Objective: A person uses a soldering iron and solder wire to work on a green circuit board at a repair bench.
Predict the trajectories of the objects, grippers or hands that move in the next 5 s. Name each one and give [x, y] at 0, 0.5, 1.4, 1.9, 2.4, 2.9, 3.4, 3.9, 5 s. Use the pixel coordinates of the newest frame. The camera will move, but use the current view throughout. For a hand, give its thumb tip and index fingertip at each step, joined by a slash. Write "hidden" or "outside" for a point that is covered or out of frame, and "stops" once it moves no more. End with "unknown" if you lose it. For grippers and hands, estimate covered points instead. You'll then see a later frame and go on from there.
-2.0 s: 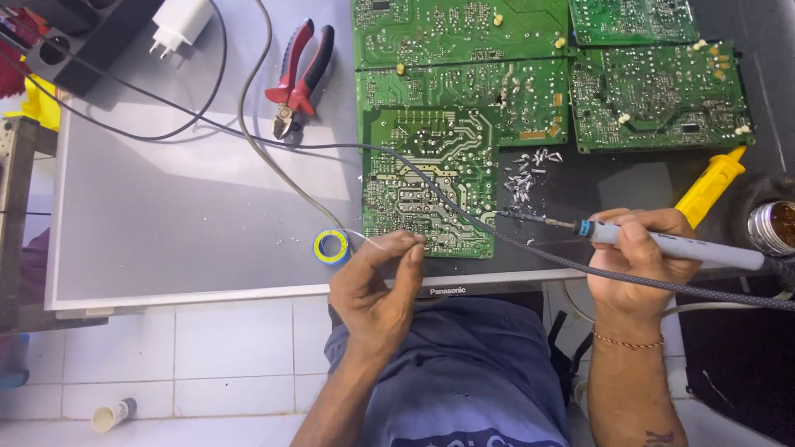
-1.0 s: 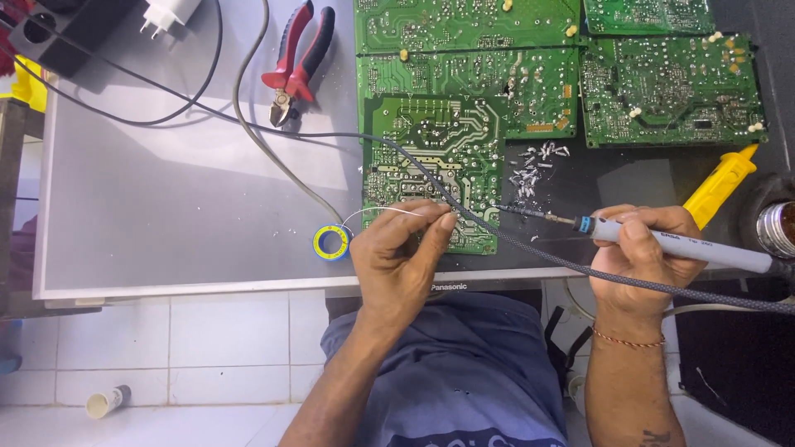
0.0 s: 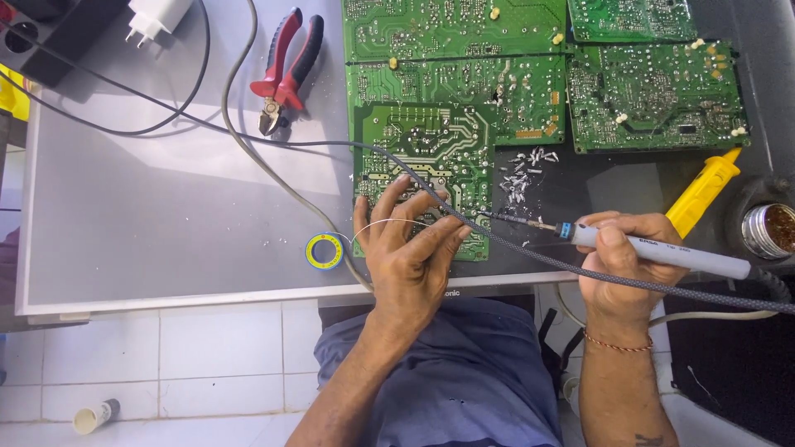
grey soldering iron: [627, 243] [629, 244] [624, 250] [623, 249] [622, 263] [623, 268] [622, 270] [626, 259] [628, 266]
right hand: [603, 229]/[612, 233] [606, 231]/[612, 233] [602, 233]/[610, 237] [602, 233]/[609, 236] [591, 238]/[602, 244] [584, 242]/[598, 250] [577, 243]/[593, 254] [587, 234]/[605, 240] [587, 234]/[600, 246]

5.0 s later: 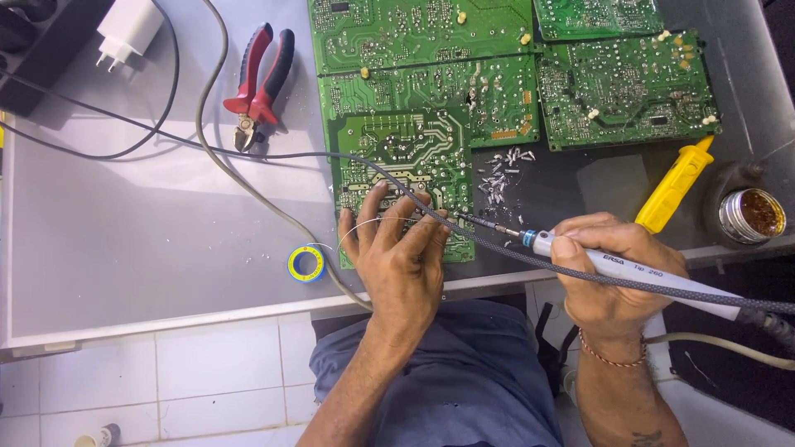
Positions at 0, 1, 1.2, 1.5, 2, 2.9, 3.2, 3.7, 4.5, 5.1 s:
grey soldering iron: [601, 262] [601, 260] [600, 255] [596, 253] [601, 251] [607, 230] [608, 233] [608, 232] [631, 247] [626, 258]
thin silver solder wire: [386, 217] [387, 217] [385, 214] [377, 212] [373, 208] [373, 208] [372, 209] [373, 209] [368, 210] [363, 220]
left hand: [445, 222]/[443, 215] [444, 219]/[441, 216] [438, 219]/[439, 216] [434, 219]/[437, 220] [426, 218]/[430, 220] [425, 219]/[427, 226] [428, 219]/[428, 226] [426, 219]/[426, 227] [425, 220]/[423, 221] [422, 231]/[427, 228]
right hand: [559, 233]/[573, 244] [559, 232]/[574, 243] [563, 234]/[579, 239] [565, 232]/[578, 235] [570, 232]/[584, 234] [580, 212]/[589, 218] [578, 215]/[588, 221] [578, 212]/[588, 219] [606, 231]/[615, 233] [599, 239]/[609, 248]

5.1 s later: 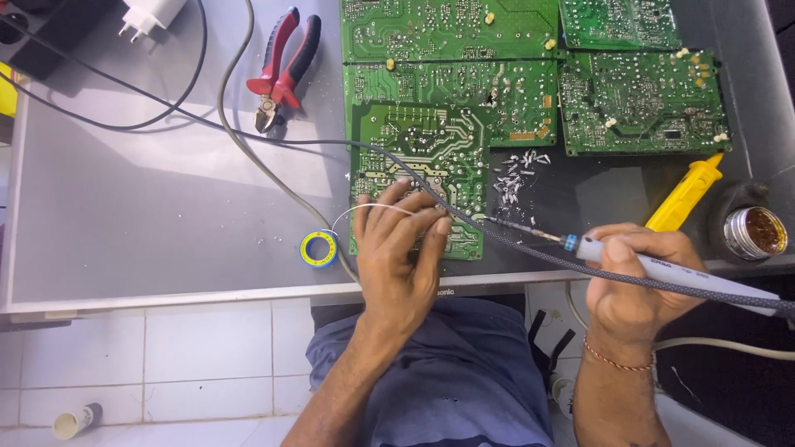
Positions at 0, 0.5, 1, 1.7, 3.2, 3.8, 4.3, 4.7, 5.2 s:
grey soldering iron: [638, 263] [655, 271] [656, 271] [650, 264] [630, 225] [621, 211] [614, 212] [615, 218] [621, 212]
thin silver solder wire: [385, 206] [400, 227] [391, 232] [389, 199] stops
left hand: [444, 222]/[448, 219] [452, 282]/[439, 244] [430, 281]/[427, 234] [449, 216]/[439, 221] [462, 197]/[458, 208] [460, 198]/[455, 209] [460, 199]/[457, 199] [455, 210]/[457, 214] [454, 213]/[452, 222]
right hand: [613, 244]/[621, 252] [635, 256]/[641, 263] [633, 254]/[639, 259] [623, 244]/[630, 246] [588, 194]/[601, 204] [552, 181]/[570, 188] stops

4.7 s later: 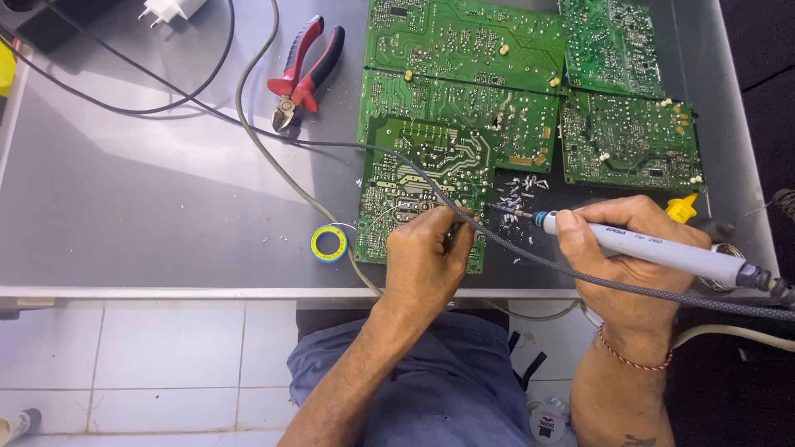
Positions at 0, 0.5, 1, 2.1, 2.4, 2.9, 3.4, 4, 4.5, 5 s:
thin silver solder wire: [399, 207] [399, 208] [399, 208] [403, 202] [406, 200] [414, 190] stops
left hand: [466, 224]/[467, 228] [465, 226]/[463, 235] [465, 225]/[461, 236] [463, 220]/[469, 227] [476, 213]/[476, 216] [486, 196]/[478, 190] [485, 195]/[482, 191] stops
right hand: [567, 208]/[582, 218] [568, 202]/[582, 213] [574, 206]/[587, 214] [597, 211]/[601, 225] stops

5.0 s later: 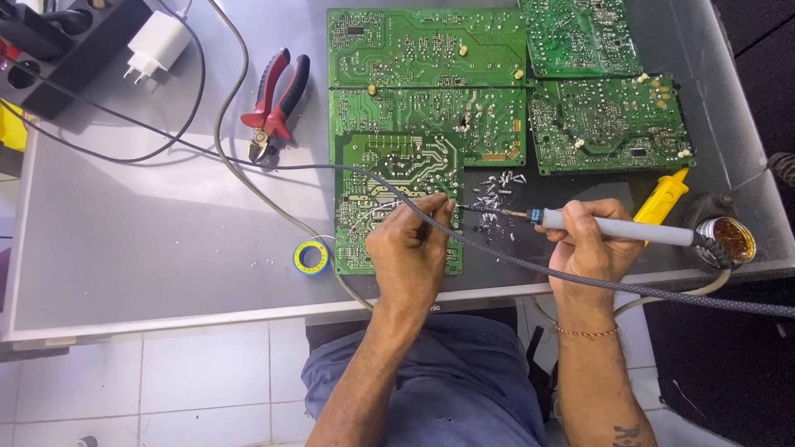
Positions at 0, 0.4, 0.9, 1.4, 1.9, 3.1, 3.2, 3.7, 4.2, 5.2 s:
grey soldering iron: [590, 225] [591, 225] [588, 225] [588, 226] [586, 225] [588, 226] [589, 226] [587, 226] [589, 239] [586, 248]
thin silver solder wire: [381, 205] [370, 197] [350, 193] [363, 194] [362, 191] [368, 187] [369, 186] [371, 184] [369, 184] [358, 190]
left hand: [447, 202]/[447, 199] [431, 208]/[430, 218] [395, 220]/[381, 219] [417, 217]/[419, 207] [434, 198]/[434, 192] [439, 198]/[439, 193] [439, 197]/[438, 192] [436, 198]/[439, 190] [437, 196]/[438, 188] [430, 197]/[429, 194]
right hand: [571, 206]/[573, 219] [574, 206]/[577, 222] [570, 205]/[573, 220] [569, 206]/[574, 219] [570, 206]/[573, 219] [573, 207]/[576, 222] [573, 207]/[576, 221] [569, 208]/[570, 220] [564, 212]/[568, 226] [559, 221]/[573, 230]

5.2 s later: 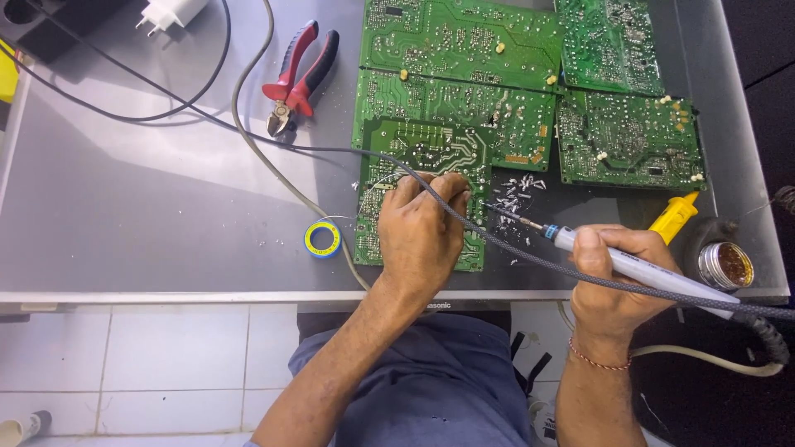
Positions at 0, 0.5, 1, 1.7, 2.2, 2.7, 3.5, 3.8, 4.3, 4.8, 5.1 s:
grey soldering iron: [614, 260] [614, 260] [612, 258] [611, 258] [611, 258] [637, 275] [633, 259] [628, 239] [618, 235] stops
thin silver solder wire: [388, 178] [389, 177] [392, 176] [391, 177] [391, 177] [391, 175] [399, 170] [400, 163] [388, 164] stops
right hand: [589, 230]/[601, 241] [591, 233]/[600, 245] [586, 232]/[596, 241] [584, 232]/[597, 243] [587, 233]/[598, 242] [625, 254]/[624, 264] [619, 233]/[615, 238] [605, 210]/[606, 217] [596, 208]/[602, 216] stops

